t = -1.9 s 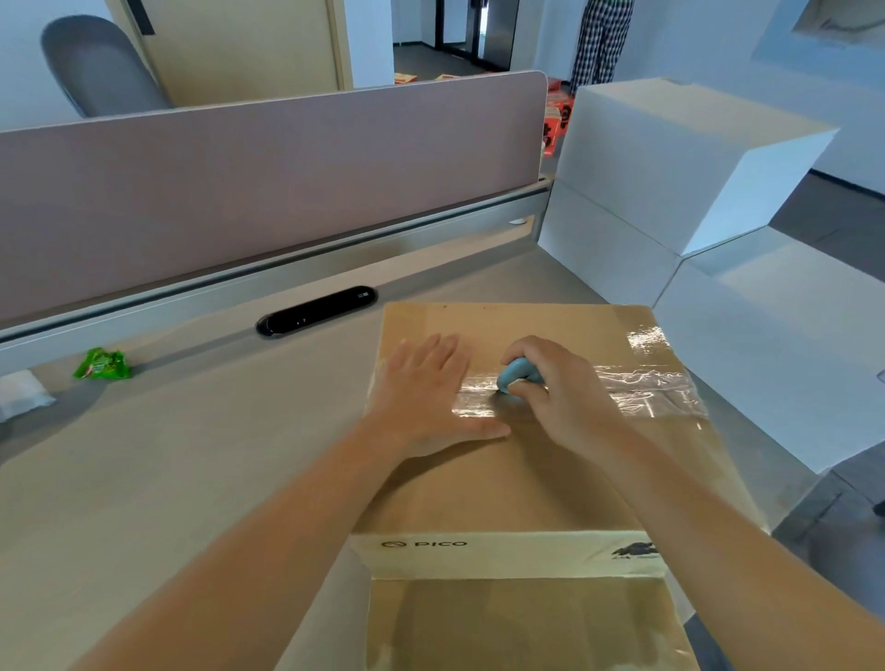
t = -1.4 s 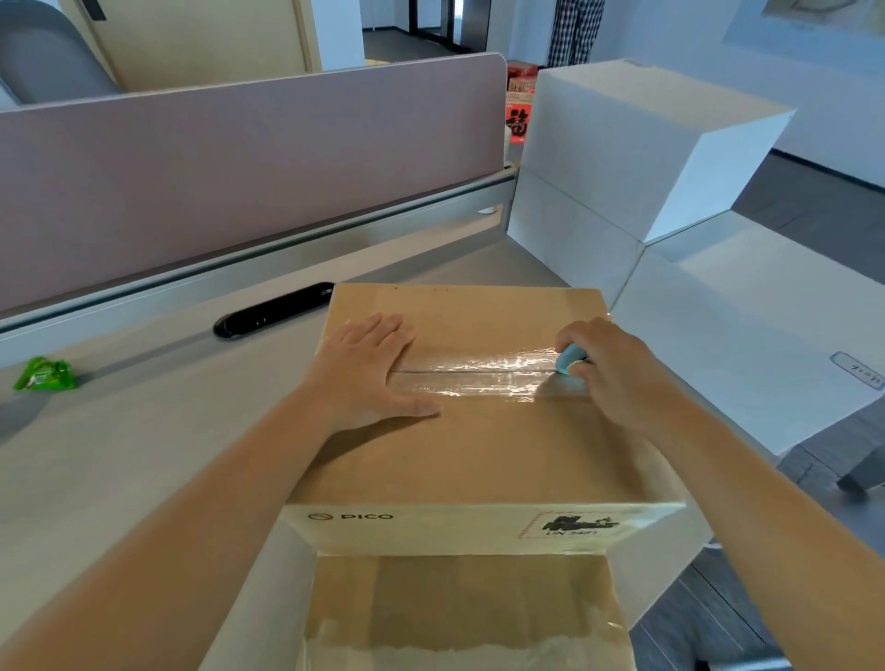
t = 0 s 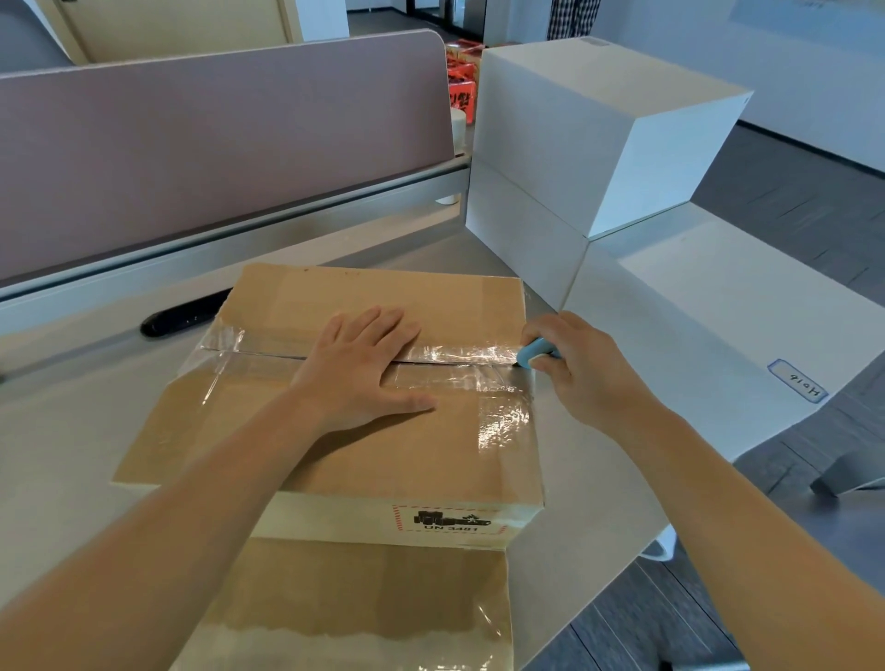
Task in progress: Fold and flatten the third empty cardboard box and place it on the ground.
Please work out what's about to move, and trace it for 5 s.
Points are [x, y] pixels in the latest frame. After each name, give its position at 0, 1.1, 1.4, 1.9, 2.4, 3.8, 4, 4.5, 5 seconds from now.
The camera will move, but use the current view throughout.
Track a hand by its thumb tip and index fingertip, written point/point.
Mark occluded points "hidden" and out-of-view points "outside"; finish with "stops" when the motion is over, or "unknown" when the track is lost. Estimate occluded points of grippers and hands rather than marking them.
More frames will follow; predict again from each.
brown PICO cardboard box: [353, 415] [373, 416] [353, 425] [307, 456] [266, 463] [307, 475] [312, 479] [308, 468] [308, 465]
small blue box cutter: [535, 351] [520, 359] [432, 394] [330, 436] [302, 441] [543, 453] [541, 475] [524, 470] [529, 463]
left hand: [435, 400]/[421, 311] [374, 390]/[372, 311] [316, 421]/[331, 322] [317, 446]/[260, 401] [266, 486]/[222, 390] [452, 409]/[378, 367] [482, 427]/[441, 353] [475, 477]/[468, 383] [475, 476]/[469, 383]
right hand: [539, 351]/[519, 340] [494, 351]/[523, 348] [430, 372]/[445, 377] [327, 409]/[341, 394] [297, 415]/[304, 414] [522, 415]/[537, 420] [525, 439]/[536, 429] [515, 432]/[516, 423] [514, 427]/[510, 421]

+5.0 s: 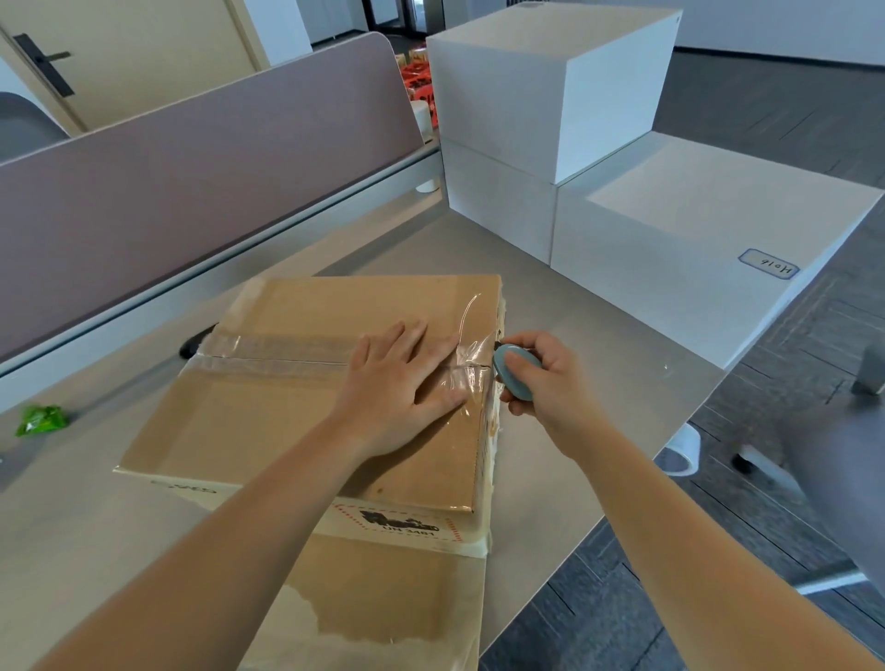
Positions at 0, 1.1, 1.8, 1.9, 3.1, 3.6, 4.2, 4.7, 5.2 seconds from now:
brown PICO cardboard box: [332, 415] [332, 419] [316, 417] [290, 418] [346, 409] [346, 409] [323, 418] [330, 441] [303, 454]
small blue box cutter: [514, 371] [510, 398] [485, 431] [450, 439] [601, 398] [604, 412] stops
left hand: [469, 390]/[458, 324] [472, 387]/[457, 327] [457, 399]/[448, 328] [413, 402]/[422, 332] [578, 439]/[538, 392] [569, 403]/[523, 354] [424, 412]/[335, 371] [393, 469]/[287, 419] [231, 487]/[158, 453]
right hand: [503, 351]/[496, 345] [498, 376]/[488, 373] [470, 408]/[465, 410] [439, 415]/[434, 417] [585, 391]/[579, 383] [568, 371]/[558, 350] [418, 374]/[385, 310] [392, 432]/[386, 373] [339, 389]/[346, 353]

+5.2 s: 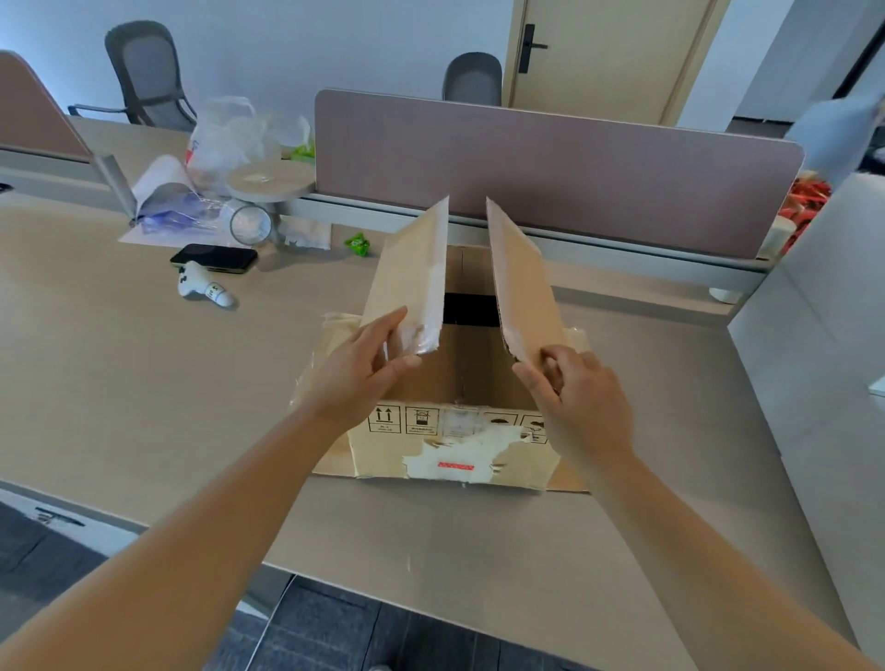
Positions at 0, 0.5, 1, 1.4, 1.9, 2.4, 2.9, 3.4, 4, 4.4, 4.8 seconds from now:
brown PICO cardboard box: [459, 374] [462, 363] [456, 356] [432, 351] [437, 346] [401, 362] [417, 396] [420, 363] [425, 365] [423, 347] [444, 335]
left hand: [417, 349]/[405, 300] [396, 388]/[395, 311] [398, 367]/[335, 327] [380, 356]/[338, 326] [416, 334]/[389, 300] [362, 327]/[342, 264] [335, 543]/[334, 477] [370, 388]/[363, 356] [410, 307]/[408, 287] [415, 260]/[410, 216] [418, 250]/[405, 213]
right hand: [516, 355]/[538, 343] [531, 368]/[551, 337] [525, 375]/[588, 354] [466, 368]/[525, 362] [459, 334]/[495, 324] [458, 331]/[489, 296] [429, 555]/[449, 522] [454, 389]/[468, 374] [475, 310]/[485, 304] [489, 265]/[502, 230] [502, 246]/[522, 212]

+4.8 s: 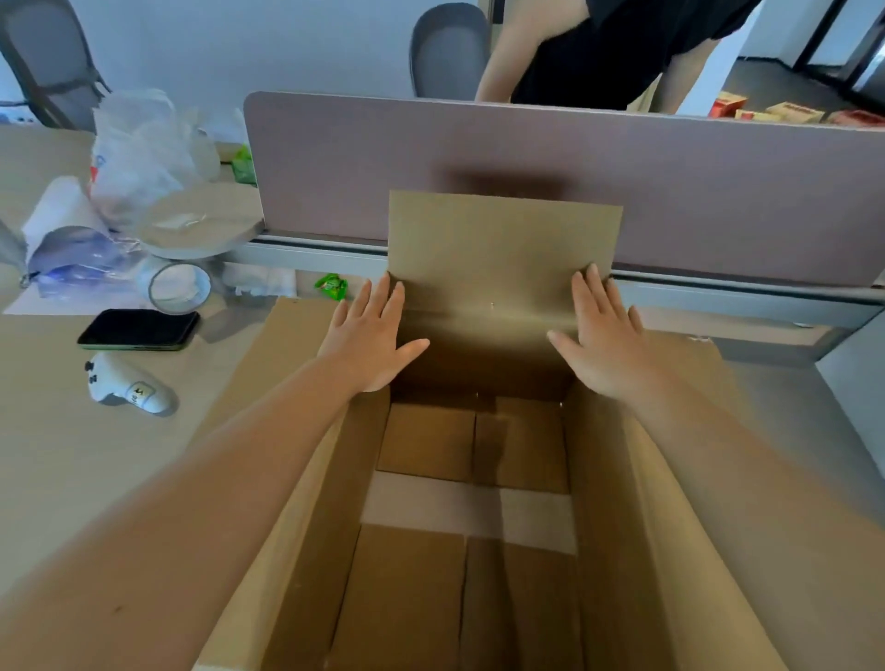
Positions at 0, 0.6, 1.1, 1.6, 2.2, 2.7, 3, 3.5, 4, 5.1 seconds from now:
brown PICO cardboard box: [477, 463] [468, 488] [460, 593] outside outside [466, 596] [484, 606] outside outside outside
left hand: [425, 334]/[399, 274] [426, 347]/[406, 292] [405, 572]/[393, 445] outside outside [319, 668]/[270, 579] [335, 525]/[212, 444] outside outside outside
right hand: [549, 324]/[572, 266] [535, 365]/[560, 311] [515, 581]/[531, 480] outside outside outside outside outside outside outside

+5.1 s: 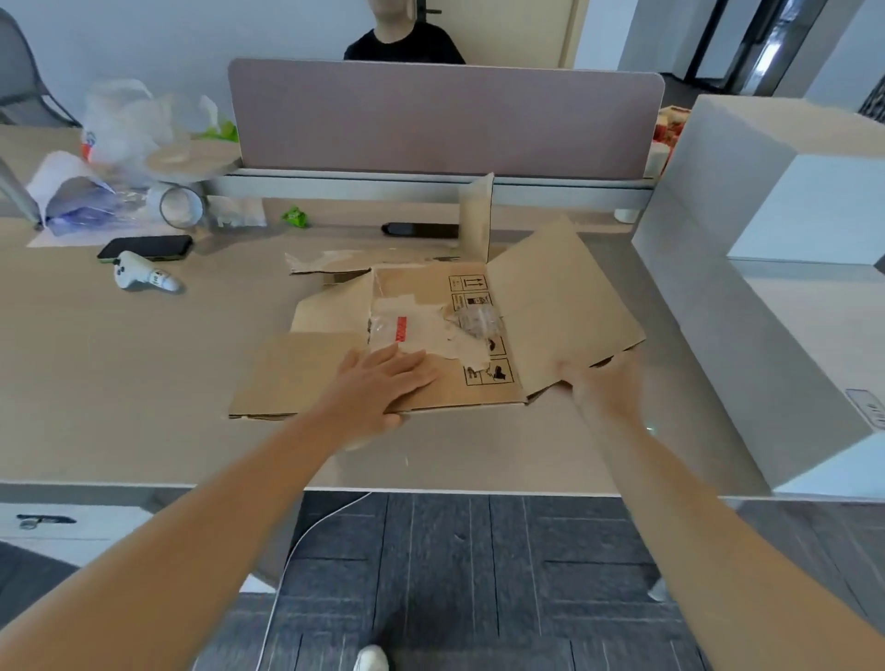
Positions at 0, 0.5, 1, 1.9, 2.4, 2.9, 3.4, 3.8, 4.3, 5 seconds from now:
brown PICO cardboard box: [442, 325] [420, 354] [419, 356] [420, 372] [421, 378] [409, 355] [288, 342] outside hidden hidden
left hand: [415, 407]/[444, 355] [400, 473]/[413, 400] [390, 354]/[381, 317] [367, 321]/[340, 293] [338, 339]/[288, 346] [310, 315]/[286, 327] [115, 364]/[83, 390] unknown
right hand: [551, 365]/[574, 338] [559, 405]/[576, 396] [462, 332]/[473, 307] [476, 323]/[507, 301] [496, 339]/[528, 340] [499, 311]/[513, 314] [405, 277]/[422, 282] outside/[6, 389] unknown

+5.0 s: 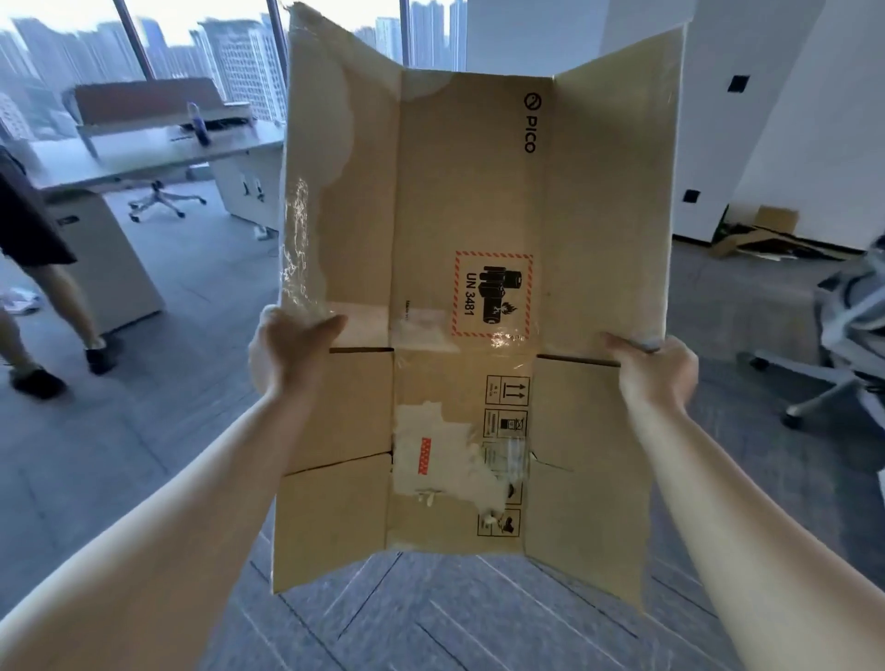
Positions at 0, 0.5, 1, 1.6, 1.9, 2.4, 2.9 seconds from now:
brown PICO cardboard box: [467, 339] [432, 241] [436, 224] [443, 241] [440, 279] [448, 340] [455, 336]
left hand: [338, 309]/[299, 320] [362, 221]/[342, 225] [395, 199]/[380, 201] [417, 224]/[408, 224] [420, 262]/[411, 262] [432, 323]/[424, 323] [440, 318]/[435, 315]
right hand: [602, 325]/[622, 334] [504, 236]/[514, 240] [491, 223]/[498, 229] [481, 248]/[484, 249] [474, 289]/[476, 291] [477, 348]/[481, 351] [484, 342]/[492, 345]

